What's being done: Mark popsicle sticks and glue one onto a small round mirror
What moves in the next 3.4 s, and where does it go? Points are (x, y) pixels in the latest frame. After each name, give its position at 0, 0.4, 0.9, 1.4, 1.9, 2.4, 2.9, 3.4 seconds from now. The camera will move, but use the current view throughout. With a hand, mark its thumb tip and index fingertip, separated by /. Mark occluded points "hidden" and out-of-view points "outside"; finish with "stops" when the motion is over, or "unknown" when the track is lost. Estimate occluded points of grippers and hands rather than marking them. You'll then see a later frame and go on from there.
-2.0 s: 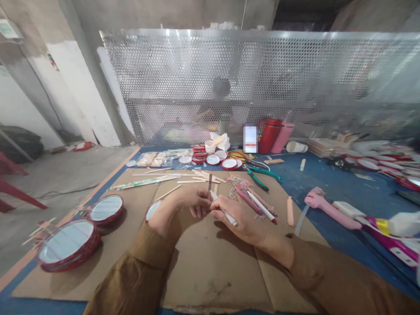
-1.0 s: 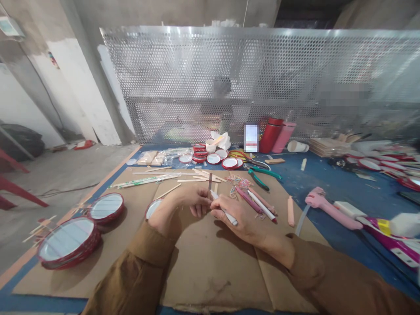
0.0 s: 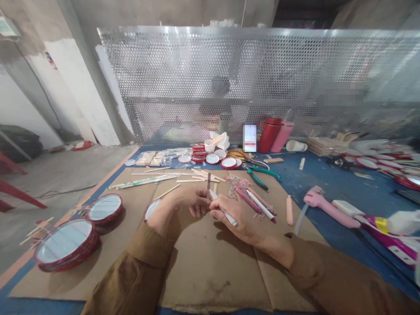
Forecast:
white marker pen: (224, 209) (224, 210) (224, 211) (225, 212) (225, 212) (224, 215) (222, 216) (220, 217)
right hand: (212, 210)/(212, 214) (212, 211)/(212, 215) (213, 211)/(213, 217) (212, 212)/(211, 216) (212, 213)/(212, 217) (209, 217)/(210, 217) (208, 221)/(211, 218) (205, 222)/(209, 219)

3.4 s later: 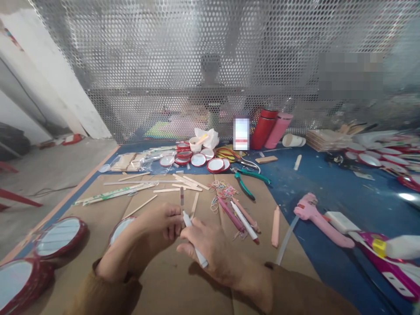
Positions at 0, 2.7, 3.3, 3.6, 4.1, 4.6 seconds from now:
white marker pen: (195, 240) (199, 241) (201, 238) (202, 238) (203, 234) (202, 220)
right hand: (176, 250)/(183, 243) (180, 252)/(180, 221) (188, 238)/(189, 227) (189, 240)/(191, 228) (193, 233)/(188, 229) (193, 219)/(191, 218)

